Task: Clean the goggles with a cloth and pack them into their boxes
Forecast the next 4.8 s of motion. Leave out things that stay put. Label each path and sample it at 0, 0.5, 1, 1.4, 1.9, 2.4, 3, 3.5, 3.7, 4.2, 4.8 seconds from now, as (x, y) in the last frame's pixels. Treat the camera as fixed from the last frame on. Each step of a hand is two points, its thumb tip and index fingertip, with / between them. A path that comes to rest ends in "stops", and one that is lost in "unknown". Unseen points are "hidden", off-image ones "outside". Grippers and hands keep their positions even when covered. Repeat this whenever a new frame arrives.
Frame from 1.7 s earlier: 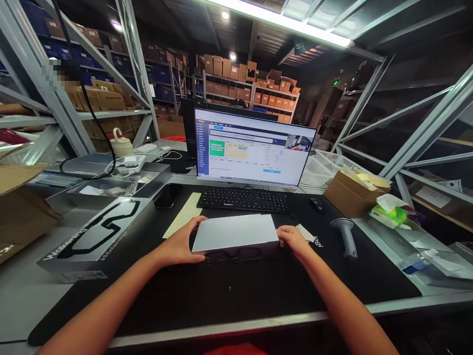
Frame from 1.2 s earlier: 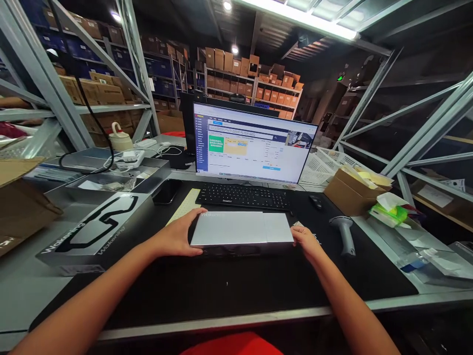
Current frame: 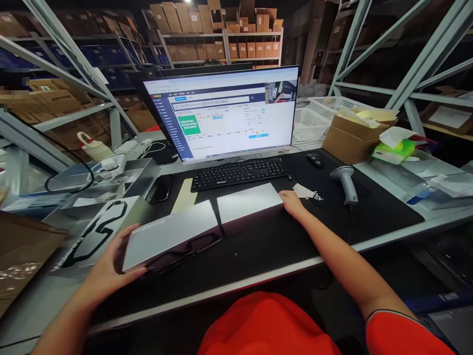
silver box sleeve with barcode label: (173, 240) (166, 216) (172, 211) (147, 227) (155, 216) (135, 220) stops
silver inner box tray: (250, 207) (252, 205) (252, 203) (246, 212) (245, 250) (248, 267) (230, 271) (223, 289) (222, 286) (209, 276) (225, 240)
small clear plastic packet: hidden hidden hidden hidden (209, 225) (209, 225) (209, 225) (220, 234) (218, 232) (210, 240) (192, 255)
left hand: (152, 260)/(142, 226) (160, 229)/(124, 185) (159, 228)/(138, 175) (107, 230)/(143, 185) (149, 212)/(141, 183) (172, 265)/(179, 213) (184, 300)/(198, 282) (175, 315)/(188, 293) (177, 317)/(186, 316) (178, 313)/(177, 321) (204, 276)/(204, 280)
right hand: (272, 193)/(274, 195) (280, 188)/(276, 190) (268, 213)/(276, 177) (267, 223)/(275, 182) (276, 274)/(264, 265) (273, 270)/(258, 268) (270, 231)/(261, 230) (250, 246)/(239, 237) (246, 243)/(237, 236) (242, 235)/(226, 231) (229, 267)/(233, 258)

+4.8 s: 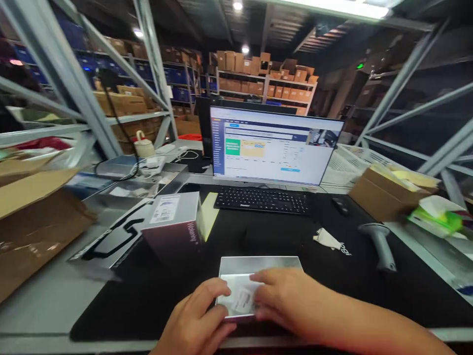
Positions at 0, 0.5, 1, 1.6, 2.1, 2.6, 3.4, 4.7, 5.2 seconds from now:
silver inner box tray: (259, 280) (360, 251) (316, 222) (282, 223) stops
black zippered goggle case: (270, 240) (270, 240) (281, 249) (251, 240) (244, 228) (259, 230) (253, 260) (264, 248) (264, 248)
gray drawstring pouch: hidden hidden hidden hidden hidden hidden (260, 240) (302, 209) (246, 222)
small clear plastic packet: (241, 295) (331, 246) (297, 233) (277, 224) stops
left hand: (223, 317)/(222, 322) (251, 253)/(258, 231) (258, 260)/(278, 239) (239, 234)/(250, 233) (240, 225)/(241, 217) (262, 257)/(245, 215) (264, 282)/(257, 252) (254, 267)/(254, 247) (270, 242)/(257, 218)
right hand: (259, 317)/(263, 306) (363, 271)/(355, 266) (314, 219)/(305, 220) (285, 230)/(281, 231) (252, 266)/(257, 284) (273, 203)/(280, 224) (263, 263)/(268, 227) (307, 210)/(313, 189) (254, 233)/(246, 219)

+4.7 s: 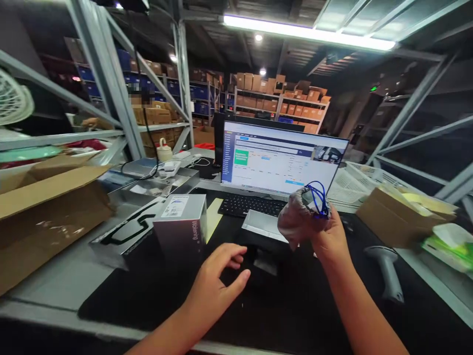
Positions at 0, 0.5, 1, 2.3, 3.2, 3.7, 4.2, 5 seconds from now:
gray drawstring pouch: (299, 219) (245, 226) (250, 238) (248, 236) (265, 206) (258, 214) hidden hidden
goggles with blue-yellow mirrored lens: hidden hidden hidden hidden (296, 203) (290, 206) (324, 196) (278, 206)
translucent white protective strip: hidden hidden hidden hidden hidden hidden (305, 203) (285, 214)
left hand: (248, 269)/(250, 250) (266, 248)/(256, 224) (255, 250)/(256, 226) (246, 251)/(256, 225) (232, 218)/(227, 199) (236, 212)/(234, 218) unknown
right hand: (303, 219)/(312, 201) (252, 237)/(246, 223) (267, 247)/(261, 225) (280, 239)/(271, 239) (286, 210)/(285, 209) (281, 217)/(283, 211) (349, 197)/(345, 194) (292, 205)/(293, 203)

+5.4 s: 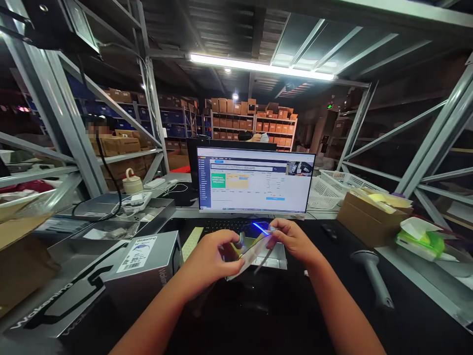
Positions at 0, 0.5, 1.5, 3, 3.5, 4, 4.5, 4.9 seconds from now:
goggles with blue-yellow mirrored lens: (251, 243) (243, 231) (225, 203) (242, 214) (246, 224) (240, 229) (254, 236) (272, 234)
white cleaning cloth: (321, 272) (321, 272) (321, 272) (309, 241) (286, 226) (258, 251) (254, 267) (283, 246)
translucent white protective strip: (250, 256) (243, 241) (252, 286) (273, 299) stops
left hand: (241, 262)/(240, 252) (235, 228)/(235, 231) (224, 227)/(215, 215) (240, 240)/(233, 231) (243, 243)/(238, 235) (241, 244)/(235, 237) (238, 261)/(246, 248) (254, 265)/(263, 257)
right hand: (271, 230)/(270, 234) (260, 243)/(249, 240) (271, 301)/(270, 309) (316, 236)/(322, 244) (300, 216)/(299, 222) (261, 256)/(262, 270) (263, 266)/(267, 278) (286, 233)/(305, 244)

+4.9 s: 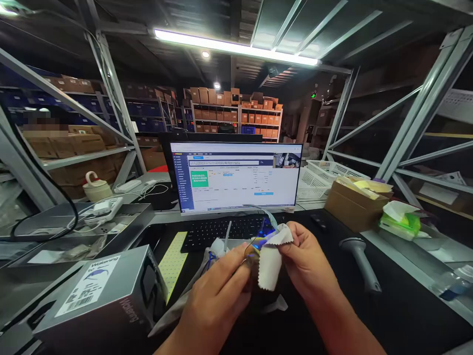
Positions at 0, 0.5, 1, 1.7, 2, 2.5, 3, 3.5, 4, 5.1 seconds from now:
goggles with blue-yellow mirrored lens: (259, 242) (250, 249) (242, 249) (246, 253) (231, 262) (242, 260) (243, 248) (240, 251) (255, 256) (251, 257)
white cleaning cloth: (272, 258) (251, 287) (233, 290) (282, 228) (235, 243) (247, 232) (266, 240) (229, 257) (250, 260) (242, 259)
left hand: (240, 280)/(251, 270) (240, 281)/(244, 268) (234, 277)/(237, 262) (234, 272)/(237, 271) (234, 273)/(237, 269) (236, 268)/(237, 266) (242, 271)/(230, 268) (246, 277)/(235, 266) (241, 282)/(242, 285) (237, 282)/(240, 281)
right hand: (275, 242)/(297, 250) (251, 274)/(276, 274) (239, 276)/(256, 284) (295, 231)/(286, 217) (246, 277)/(225, 262) (257, 261)/(233, 241) (267, 225)/(267, 219) (239, 269)/(229, 255) (250, 261)/(253, 247) (249, 259)/(254, 251)

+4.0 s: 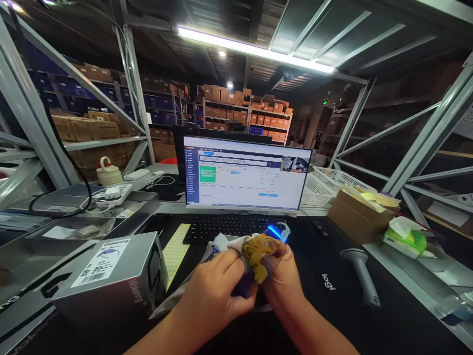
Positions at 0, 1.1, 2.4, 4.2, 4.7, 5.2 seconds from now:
goggles with blue-yellow mirrored lens: (260, 252) (256, 253) (240, 240) (262, 264) (247, 289) (242, 274)
white cleaning cloth: (259, 254) (252, 252) (271, 234) hidden hidden hidden
left hand: (245, 276)/(245, 279) (241, 276)/(244, 275) (230, 255)/(227, 252) (240, 270)/(246, 262) (238, 282)/(251, 278) (230, 273)/(236, 269)
right hand: (257, 256)/(259, 244) (256, 254)/(260, 247) (273, 231)/(282, 236) unknown

